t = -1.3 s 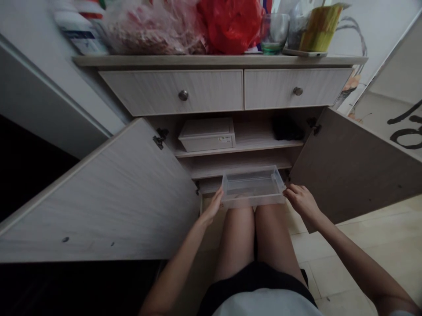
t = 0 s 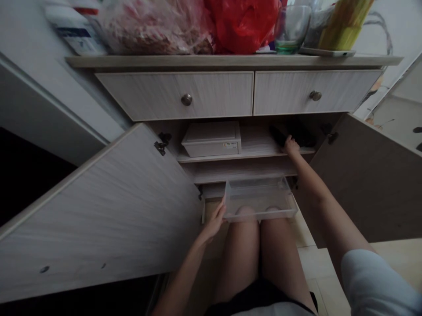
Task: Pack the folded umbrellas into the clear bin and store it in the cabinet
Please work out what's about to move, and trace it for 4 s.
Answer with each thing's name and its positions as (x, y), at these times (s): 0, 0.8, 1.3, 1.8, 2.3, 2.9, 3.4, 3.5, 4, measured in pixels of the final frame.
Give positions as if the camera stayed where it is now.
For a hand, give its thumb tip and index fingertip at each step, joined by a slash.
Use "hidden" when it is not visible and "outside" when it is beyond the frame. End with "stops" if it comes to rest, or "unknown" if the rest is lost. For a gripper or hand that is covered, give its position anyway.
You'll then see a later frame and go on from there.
blue folded umbrella: (280, 138) (263, 185) (257, 188) stops
navy plaid folded umbrella: (299, 136) (299, 136) (299, 136) (299, 136) (298, 134) (290, 137) (278, 142) (273, 148) (259, 197)
right hand: (283, 148)/(290, 137) (282, 187)/(274, 176) (274, 191)/(266, 182) (271, 186)/(264, 183) (296, 145)/(300, 139) (293, 149)/(299, 140) (287, 153)/(288, 147) (284, 159)/(283, 152) (279, 197)/(269, 190)

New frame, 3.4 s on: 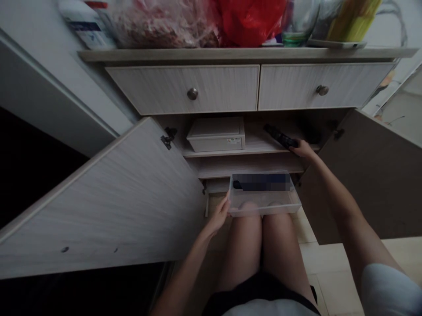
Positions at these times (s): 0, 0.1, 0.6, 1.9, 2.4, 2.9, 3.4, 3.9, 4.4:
navy plaid folded umbrella: (282, 138) (277, 143) (261, 191) (262, 190) (261, 189) (261, 190) stops
black patterned folded umbrella: (312, 133) (312, 133) (312, 133) (309, 130) (305, 132) (290, 136) (265, 200) stops
right hand: (291, 149)/(292, 143) (288, 154)/(287, 148) (281, 192)/(272, 185) (309, 135)/(318, 128) (306, 141)/(311, 137) (298, 147)/(299, 140) (283, 198)/(272, 191) (279, 206)/(271, 198) (287, 180)/(279, 187)

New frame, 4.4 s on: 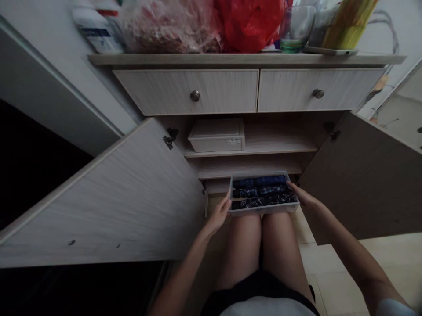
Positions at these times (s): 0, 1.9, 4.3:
clear plastic bin: (262, 194) (264, 193) (297, 188)
blue folded umbrella: (261, 182) (262, 181) (291, 173)
navy plaid folded umbrella: (261, 191) (263, 191) (293, 186)
black patterned folded umbrella: (264, 201) (266, 202) (299, 201)
white box casing: (217, 135) hidden (220, 184)
right hand: (286, 180)/(278, 186) (288, 185)/(281, 186) (325, 182)/(319, 184)

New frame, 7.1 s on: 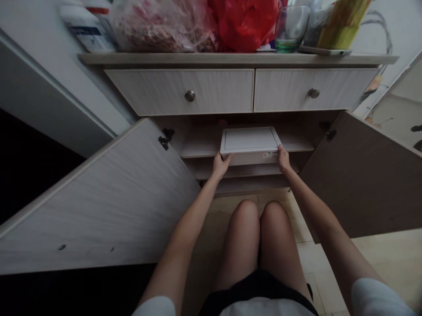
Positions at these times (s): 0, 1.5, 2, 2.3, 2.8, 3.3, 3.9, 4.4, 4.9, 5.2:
white box casing: (251, 145) (251, 141) (250, 136) (249, 131) stops
light wood cabinet door: (120, 205) (120, 205) (120, 205) (120, 205) (120, 205) (120, 205) (120, 205) (120, 205) (156, 195) (198, 171)
light wood cabinet door: (360, 176) (360, 176) (360, 176) (360, 176) (360, 176) (360, 176) (360, 176) (360, 176) (346, 176) (313, 161)
left hand: (232, 153)/(229, 150) (245, 162)/(239, 149) (247, 154)/(240, 141) (247, 146)/(240, 135) (246, 139)/(239, 128) (245, 137)/(238, 126) (218, 153)/(217, 150) unknown
right hand: (281, 144)/(273, 147) (263, 160)/(263, 146) (259, 153)/(260, 139) (257, 144)/(259, 133) (256, 138)/(257, 127) (255, 135)/(256, 126) (282, 142)/(281, 140) unknown

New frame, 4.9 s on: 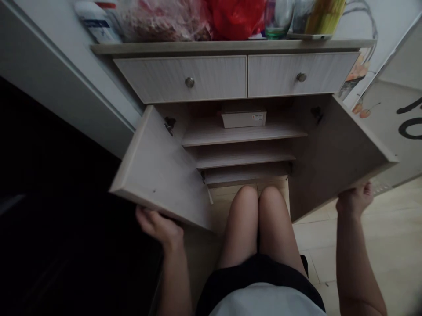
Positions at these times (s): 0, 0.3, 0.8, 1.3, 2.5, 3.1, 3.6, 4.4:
light wood cabinet door: (162, 174) (198, 153) (205, 144) (205, 141) (205, 141) (205, 141) (205, 141) (205, 146)
light wood cabinet door: (335, 158) (305, 145) (285, 138) (285, 137) (285, 136) (285, 136) (285, 136) (287, 140)
left hand: (150, 207)/(148, 199) (212, 173)/(211, 171) (241, 141)/(241, 144) (243, 133)/(244, 136) (244, 148)/(240, 143) (234, 141)/(234, 130) (238, 146)/(236, 135) (242, 138)/(239, 143)
right hand: (359, 178)/(350, 180) (306, 166)/(304, 166) (259, 135)/(260, 136) (254, 127)/(256, 130) (253, 150)/(254, 141) (262, 140)/(265, 124) (258, 146)/(260, 129) (260, 131)/(261, 139)

